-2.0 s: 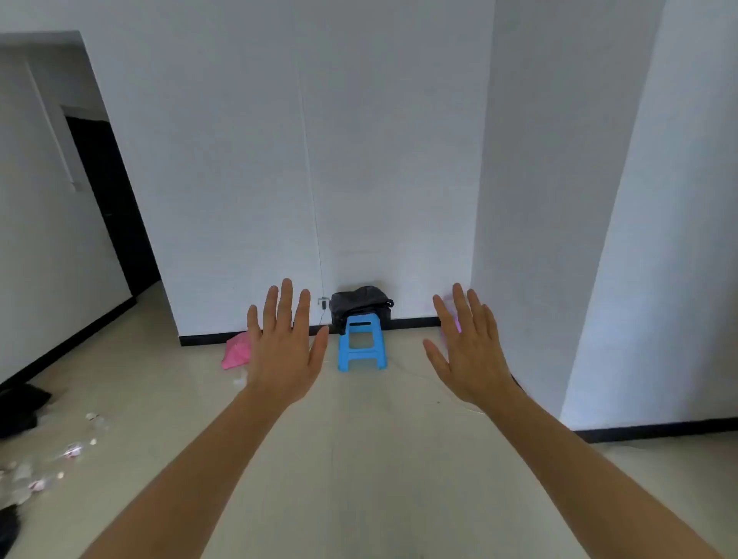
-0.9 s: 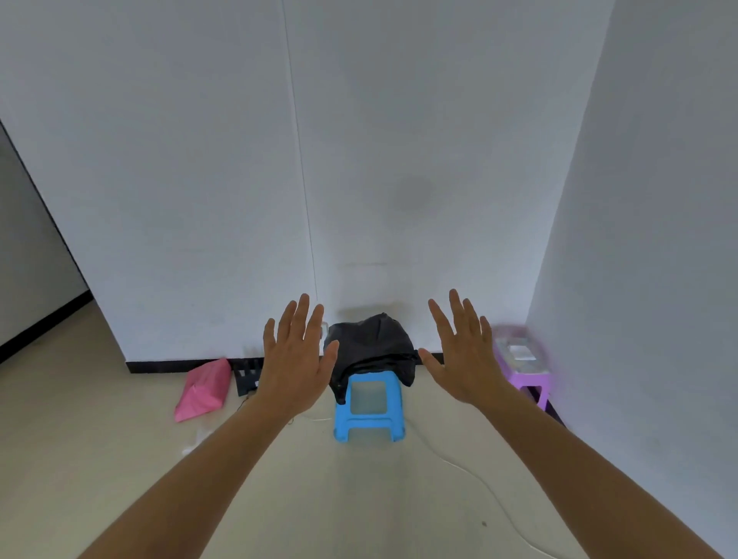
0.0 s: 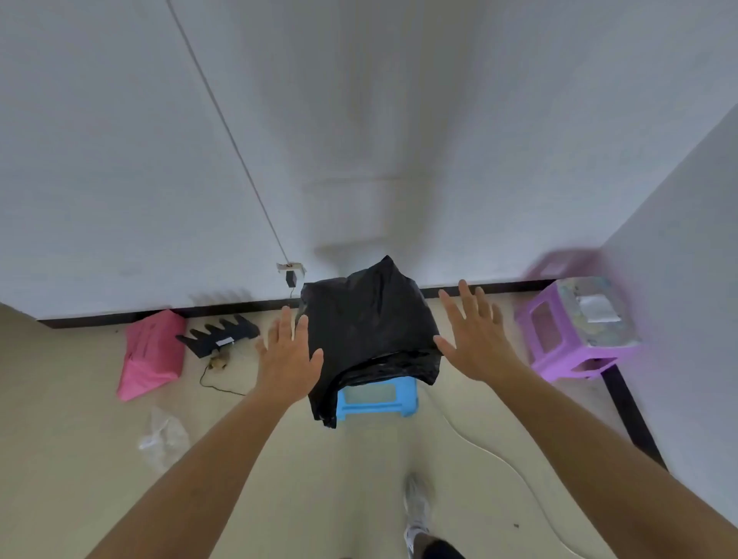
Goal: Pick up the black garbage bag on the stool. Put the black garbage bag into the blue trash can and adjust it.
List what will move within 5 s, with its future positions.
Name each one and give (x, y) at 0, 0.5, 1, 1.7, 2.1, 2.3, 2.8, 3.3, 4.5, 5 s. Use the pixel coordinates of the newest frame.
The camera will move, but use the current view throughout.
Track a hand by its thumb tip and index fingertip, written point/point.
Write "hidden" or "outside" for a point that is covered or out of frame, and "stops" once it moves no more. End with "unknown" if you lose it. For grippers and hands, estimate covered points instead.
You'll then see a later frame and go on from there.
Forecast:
black garbage bag: (369, 323) (369, 323) (357, 322) (499, 353) outside outside hidden hidden hidden hidden
left hand: (320, 346)/(302, 314) (335, 387)/(319, 367) (304, 359)/(309, 347) (438, 323)/(445, 297) outside outside unknown
right hand: (436, 336)/(448, 291) (416, 363)/(417, 335) (406, 323)/(411, 321) (626, 408)/(633, 429) outside unknown

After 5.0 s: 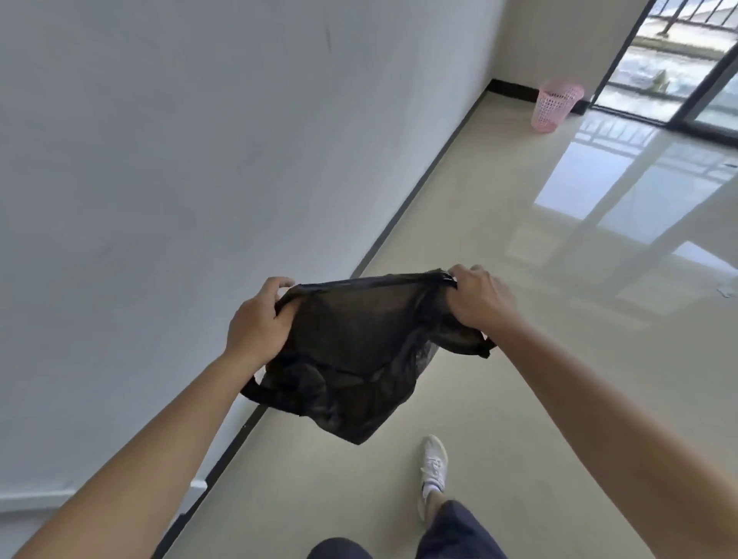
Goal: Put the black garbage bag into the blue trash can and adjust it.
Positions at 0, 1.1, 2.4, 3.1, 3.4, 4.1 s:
black garbage bag: (357, 348) (341, 348) (343, 321) (351, 363) (353, 348) (353, 337)
left hand: (296, 294)/(295, 285) (327, 354)/(320, 345) (319, 322)/(323, 321) (345, 361)/(344, 363) (344, 341)/(345, 335) (330, 337)/(325, 335)
right hand: (453, 282)/(451, 272) (353, 344)/(356, 341) (364, 306)/(362, 294) (367, 356)/(368, 353) (371, 334)/(372, 334) (371, 312)/(380, 313)

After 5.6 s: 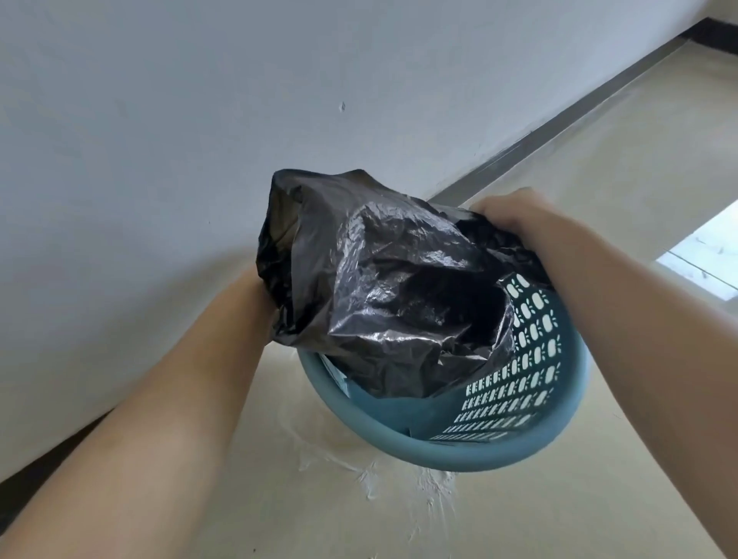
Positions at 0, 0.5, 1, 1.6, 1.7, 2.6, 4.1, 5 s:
black garbage bag: hidden (409, 304) (431, 304) (423, 339) (422, 333) (450, 324) (416, 324) (386, 318)

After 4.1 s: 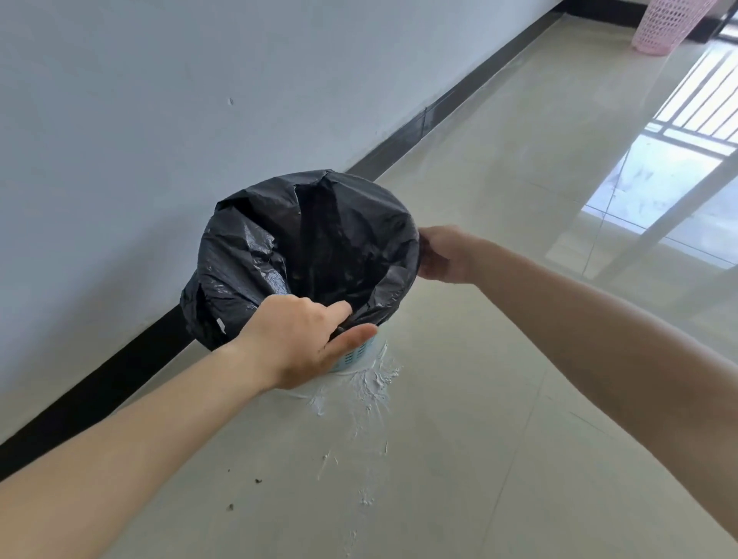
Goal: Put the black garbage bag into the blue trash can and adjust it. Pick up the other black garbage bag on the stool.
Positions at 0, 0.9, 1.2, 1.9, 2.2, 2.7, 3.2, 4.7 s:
black garbage bag: (309, 254) (304, 267) (299, 273) (306, 252) (309, 246) (309, 246) (309, 246) hidden
left hand: (366, 333)/(339, 323) (273, 329)/(266, 328) (238, 223)/(229, 204) (271, 282)/(271, 249) (243, 259)/(226, 202) unknown
right hand: (404, 237)/(400, 242) (352, 307)/(346, 297) (323, 210)/(317, 183) (387, 222)/(375, 176) (342, 199)/(362, 155) outside unknown

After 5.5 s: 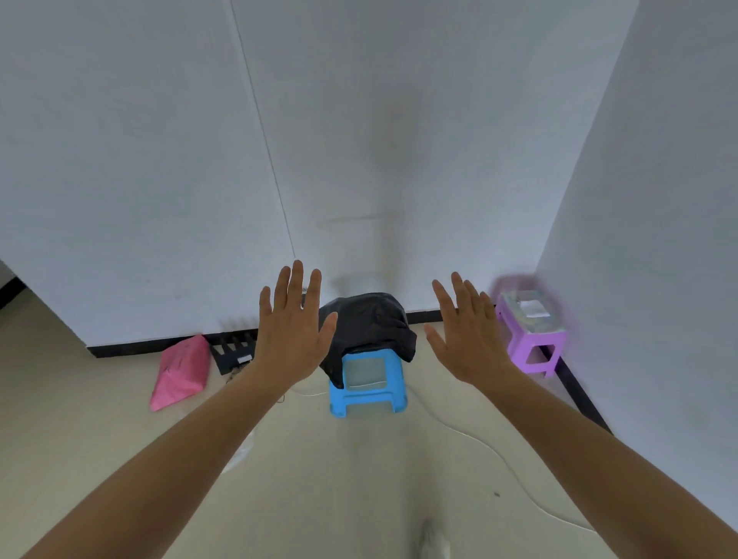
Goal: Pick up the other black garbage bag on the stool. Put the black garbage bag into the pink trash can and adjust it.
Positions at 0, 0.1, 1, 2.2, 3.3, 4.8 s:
black garbage bag: (368, 325) (368, 325) (368, 325) (362, 324) (562, 453) hidden
left hand: (332, 313)/(313, 275) (346, 297)/(330, 266) (348, 356)/(340, 341) (350, 360)/(347, 346) (558, 407)/(574, 397) unknown
right hand: (428, 327)/(440, 285) (421, 306)/(432, 272) (386, 348)/(382, 330) (386, 354)/(379, 343) (654, 497)/(648, 481) unknown

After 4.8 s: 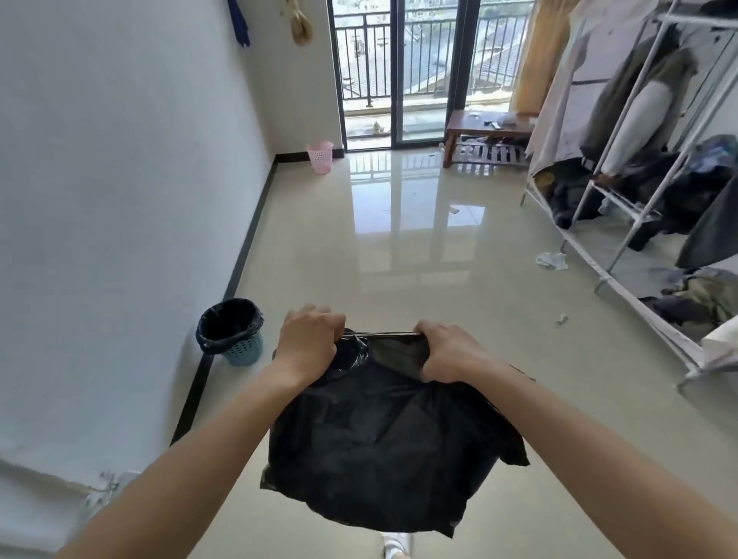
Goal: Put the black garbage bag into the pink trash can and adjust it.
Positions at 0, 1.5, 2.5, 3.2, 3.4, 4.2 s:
black garbage bag: (386, 432) (305, 88) (317, 71) (310, 69) (313, 76) (313, 131)
left hand: (316, 339)/(335, 339) (292, 90)/(290, 90) (305, 67)/(309, 69) (295, 76)/(298, 71) (300, 84)/(302, 79) (305, 135)/(302, 130)
right hand: (424, 370)/(414, 336) (321, 87)/(320, 80) (326, 71)/(328, 74) (327, 69)/(329, 71) (321, 77)/(326, 78) (320, 134)/(317, 133)

